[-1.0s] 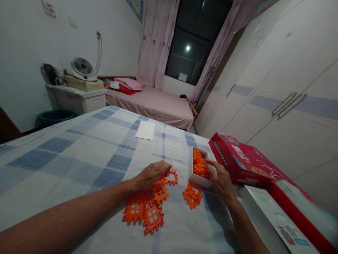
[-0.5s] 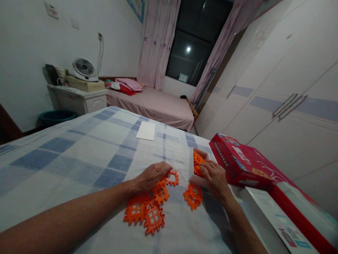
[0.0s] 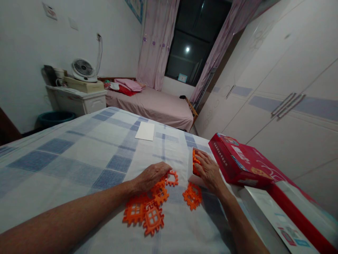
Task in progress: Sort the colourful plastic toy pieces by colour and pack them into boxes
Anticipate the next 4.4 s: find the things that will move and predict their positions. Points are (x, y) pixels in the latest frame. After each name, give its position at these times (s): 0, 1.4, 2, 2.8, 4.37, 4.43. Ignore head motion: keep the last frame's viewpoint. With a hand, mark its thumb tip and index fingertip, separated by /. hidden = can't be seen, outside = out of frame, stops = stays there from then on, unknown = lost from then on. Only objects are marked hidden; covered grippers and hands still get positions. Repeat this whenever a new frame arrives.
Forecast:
orange toothed frame piece: (192, 196) (192, 196) (192, 196) (192, 196) (200, 186) (205, 176)
right hand: (198, 167)/(192, 164) (201, 162)/(197, 158) (204, 166)/(200, 165) (199, 164)/(194, 164) (197, 188)/(195, 177) (201, 179)/(201, 168)

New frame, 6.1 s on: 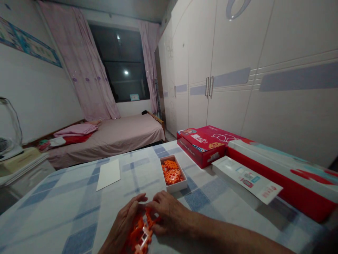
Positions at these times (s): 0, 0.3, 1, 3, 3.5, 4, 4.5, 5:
orange toothed ring piece: (149, 216) (167, 171) hidden hidden hidden hidden hidden hidden
orange toothed lattice piece: (142, 238) (142, 238) (142, 238) (138, 221) (166, 169) (167, 170) (170, 172) (170, 172)
orange toothed square piece: outside outside outside outside outside outside (133, 227) (140, 228)
left hand: (139, 200)/(146, 197) (138, 201)/(146, 198) (136, 199)/(145, 197) (134, 200)/(142, 197) (131, 196)/(142, 195) stops
right hand: (154, 227)/(146, 209) (165, 179)/(163, 166) (160, 192)/(157, 178) (145, 227)/(143, 223) (169, 175)/(163, 171) (168, 180)/(162, 171) outside/(133, 242) (146, 240)/(145, 230)

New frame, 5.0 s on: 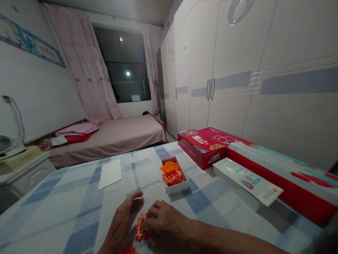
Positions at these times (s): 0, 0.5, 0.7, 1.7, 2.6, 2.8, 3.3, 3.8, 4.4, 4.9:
white card lid with light bulb picture: (110, 174) (110, 174) (110, 174) (110, 174) (110, 174) (110, 174) (110, 174) (110, 174) (109, 171) (103, 171)
orange toothed square piece: (142, 228) (167, 171) (167, 172) (171, 172) hidden hidden hidden hidden hidden hidden
orange square window piece: (129, 250) (129, 250) (129, 250) (138, 251) (171, 169) hidden hidden hidden hidden hidden
right hand: (147, 240)/(146, 230) (170, 175)/(167, 172) (167, 177)/(165, 171) outside/(134, 240) (167, 191)/(166, 187) (165, 197)/(166, 197) (165, 190)/(161, 187) (164, 192)/(160, 191) (176, 169)/(173, 172) (169, 185)/(171, 186)

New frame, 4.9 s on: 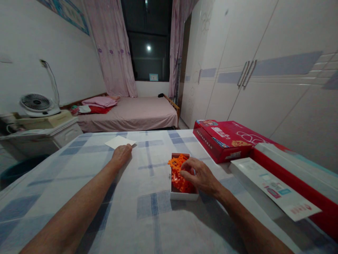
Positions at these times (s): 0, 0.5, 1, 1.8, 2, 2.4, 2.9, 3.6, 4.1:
white card lid with light bulb picture: (120, 143) (142, 130) (167, 152) (201, 154) stops
left hand: (133, 151)/(130, 148) (128, 139)/(131, 139) (157, 167)/(159, 164) (177, 170)/(179, 164) (184, 178)/(185, 172) (186, 183)/(188, 181) (182, 175)/(181, 181) (180, 172)/(181, 175) (189, 176)/(191, 174)
right hand: (182, 171)/(183, 172) (177, 177)/(177, 174) (188, 162)/(186, 155) (204, 154)/(201, 150) stops

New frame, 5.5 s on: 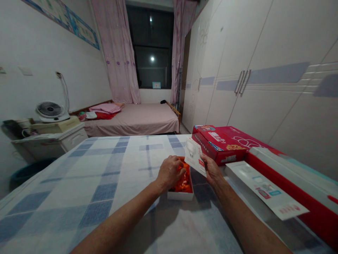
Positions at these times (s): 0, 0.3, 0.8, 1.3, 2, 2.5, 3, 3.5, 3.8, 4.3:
white card lid with light bulb picture: (195, 157) (196, 157) (182, 176) (202, 160) (204, 158) (200, 160) (184, 172) (182, 177) (211, 186) (227, 186)
left hand: (185, 168)/(184, 168) (182, 161)/(181, 159) (169, 169)/(171, 162) (179, 169)/(182, 166) (184, 157)/(182, 162) (185, 178)/(177, 162) (170, 167)/(168, 159) (172, 173)/(169, 166) (200, 183)/(195, 169) (213, 184)/(203, 173)
right hand: (199, 157)/(197, 153) (199, 156)/(198, 152) (189, 170)/(188, 159) (204, 160)/(201, 156) (205, 158)/(202, 153) (202, 159)/(199, 154) (192, 166)/(191, 158) (188, 171)/(187, 161) (213, 178)/(210, 167) (238, 185)/(232, 173)

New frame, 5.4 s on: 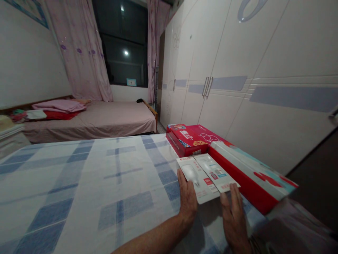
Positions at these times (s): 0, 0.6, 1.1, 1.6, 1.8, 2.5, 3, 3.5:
right hand: (224, 193)/(230, 183) (224, 202)/(228, 184) (135, 181)/(129, 180) (138, 181)/(134, 186) (138, 180)/(136, 186) (140, 182)/(137, 187) (169, 184)/(163, 174) (208, 199)/(203, 185)

